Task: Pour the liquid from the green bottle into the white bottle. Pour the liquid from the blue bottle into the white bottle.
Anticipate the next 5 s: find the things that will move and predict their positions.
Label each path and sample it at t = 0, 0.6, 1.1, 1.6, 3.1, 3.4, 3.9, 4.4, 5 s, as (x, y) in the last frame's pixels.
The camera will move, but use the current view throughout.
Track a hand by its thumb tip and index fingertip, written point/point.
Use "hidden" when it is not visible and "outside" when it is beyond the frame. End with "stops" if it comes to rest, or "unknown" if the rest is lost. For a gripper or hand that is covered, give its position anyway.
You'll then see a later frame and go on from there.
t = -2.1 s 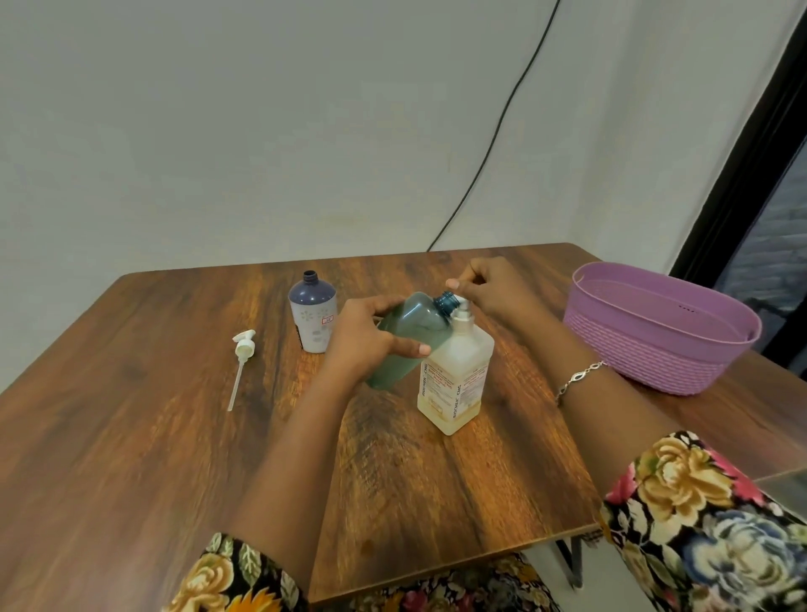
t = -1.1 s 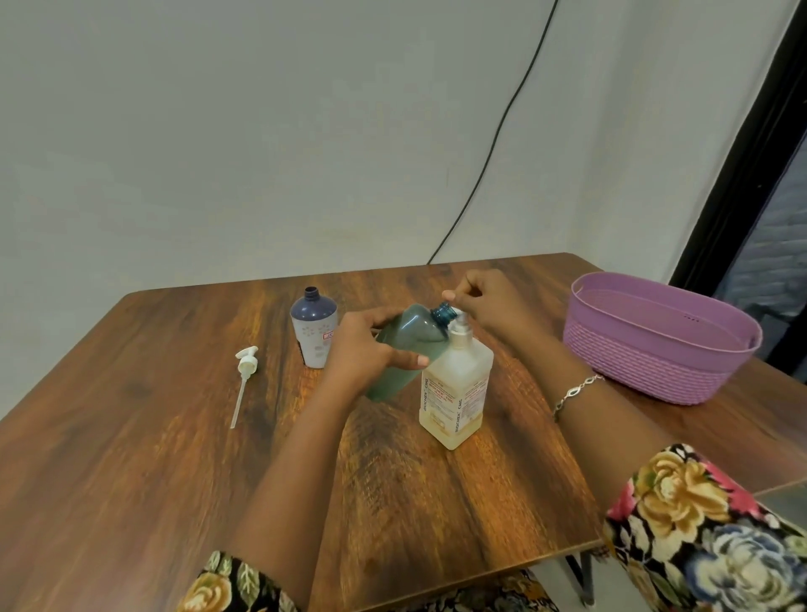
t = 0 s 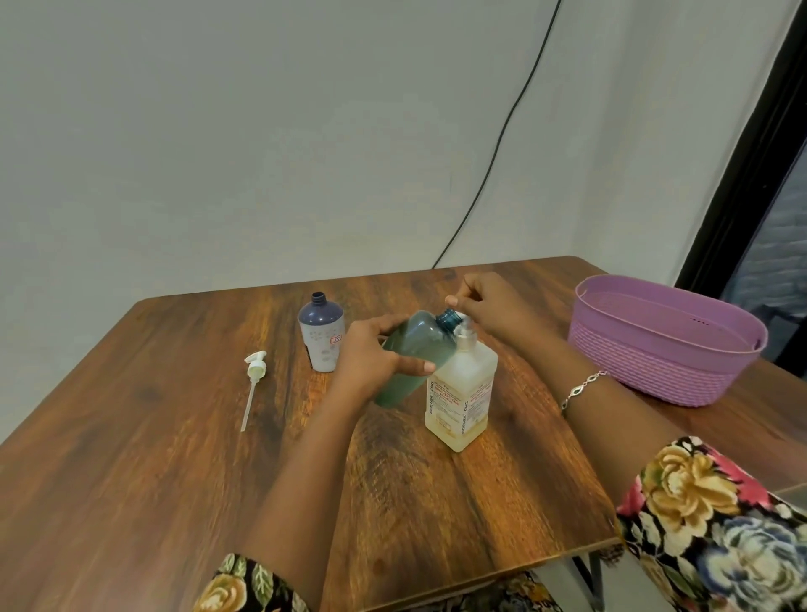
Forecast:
green translucent bottle: (415, 356) (412, 358) (408, 364) (397, 355) (173, 447) (173, 452) (171, 457) stops
left hand: (435, 367)/(415, 316) (435, 366)/(415, 317) (424, 377)/(408, 328) (409, 367)/(387, 319) (174, 466)/(158, 415) (174, 471)/(161, 422) (173, 477)/(160, 426) (181, 470)/(123, 422) (297, 402)/(240, 348)
right hand: (445, 298)/(460, 307) (450, 283)/(456, 295) (461, 281)/(461, 290) (425, 290)/(427, 270) (148, 453)/(169, 393) (149, 457)/(169, 399) (143, 465)/(165, 406) (167, 465)/(193, 402) (301, 419)/(322, 372)

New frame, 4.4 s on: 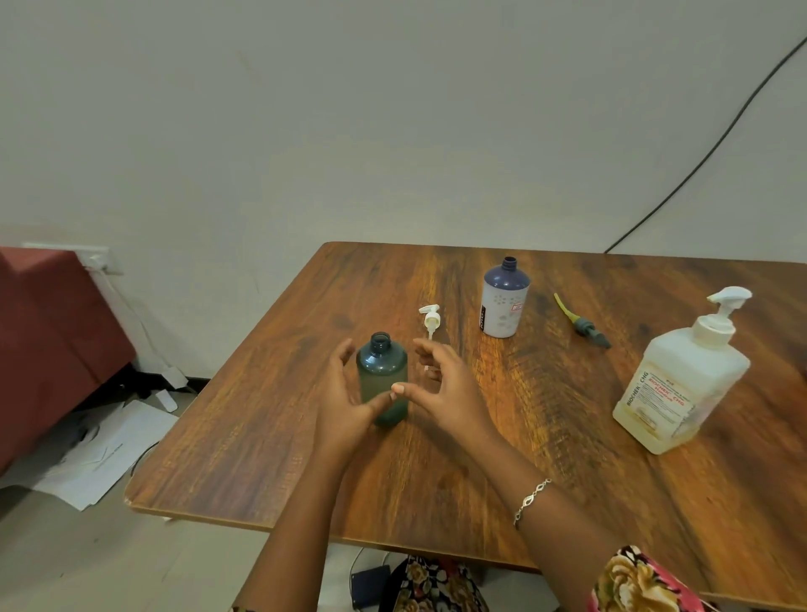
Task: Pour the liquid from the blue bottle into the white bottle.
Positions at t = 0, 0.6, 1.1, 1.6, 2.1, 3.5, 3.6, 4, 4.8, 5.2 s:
blue bottle with pale label: (504, 299) (504, 299) (504, 299) (505, 298) (518, 296) (629, 362) (631, 363) (637, 364) (635, 368) (642, 361)
left hand: (400, 392)/(357, 340) (509, 359)/(465, 297) (517, 336)/(469, 292) (509, 319)/(483, 287) (539, 306)/(501, 279) (675, 374)/(636, 317) (679, 374)/(638, 316) (691, 371)/(644, 309) (695, 374)/(645, 311) (703, 368)/(653, 308)
right hand: (391, 385)/(410, 337) (505, 377)/(527, 337) (517, 318)/(546, 290) (518, 315)/(524, 280) (541, 303)/(545, 273) (765, 284)/(728, 271) (761, 288)/(727, 274) (761, 294)/(730, 288) (730, 324)/(717, 325) (767, 286)/(729, 289)

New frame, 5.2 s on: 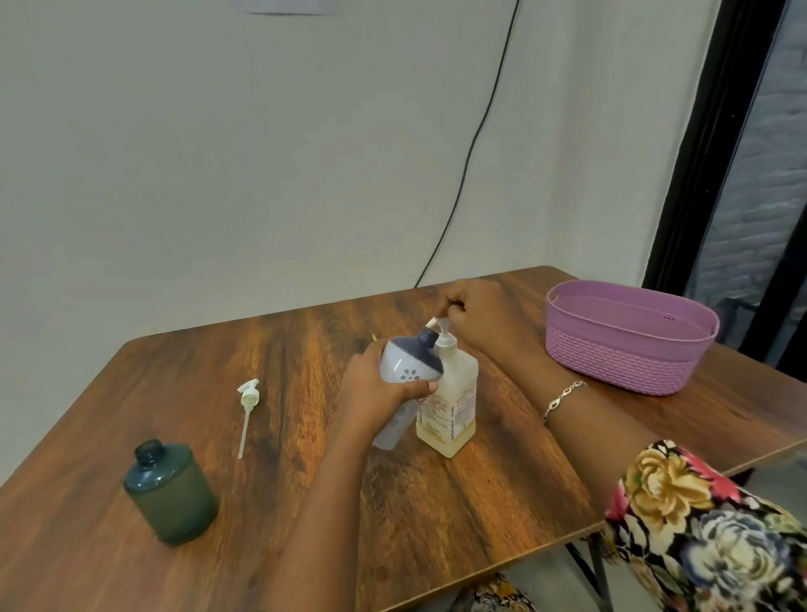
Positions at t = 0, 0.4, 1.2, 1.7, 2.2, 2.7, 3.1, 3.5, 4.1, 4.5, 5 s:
blue bottle with pale label: (405, 385) (403, 377) (403, 373) (401, 370) (400, 369) (399, 361) (400, 368) (398, 365) (399, 362) (401, 367) (401, 368)
left hand: (433, 379)/(398, 339) (431, 370)/(398, 336) (434, 369)/(406, 332) (431, 364)/(404, 330) (430, 363)/(399, 330) (429, 359)/(400, 327) (432, 365)/(403, 334) stops
right hand: (457, 305)/(438, 312) (437, 313)/(434, 310) (440, 315)/(437, 309) (442, 314)/(439, 309) (443, 314)/(439, 310) (443, 310)/(439, 307) (441, 317)/(441, 315) (444, 327)/(443, 325) (439, 314)/(442, 313) (435, 319)/(441, 320) (432, 320)/(439, 321)

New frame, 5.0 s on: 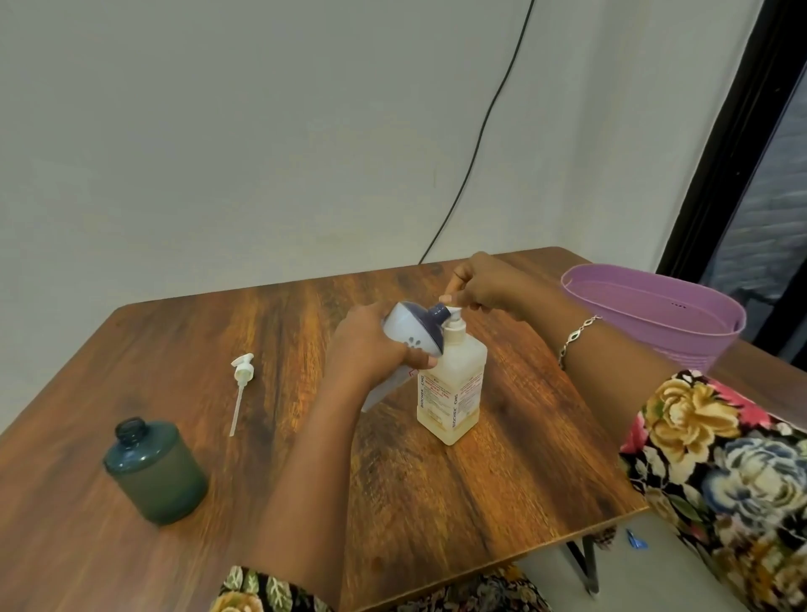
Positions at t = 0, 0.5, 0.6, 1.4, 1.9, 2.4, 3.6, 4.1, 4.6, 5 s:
right hand: (440, 301)/(449, 303) (439, 299)/(449, 301) (441, 290)/(451, 294) (437, 300)/(452, 308) (436, 299)/(452, 305) (436, 298)/(453, 306) (439, 283)/(451, 293) (444, 285)/(453, 293) (443, 284)/(452, 294) (441, 291)/(452, 299)

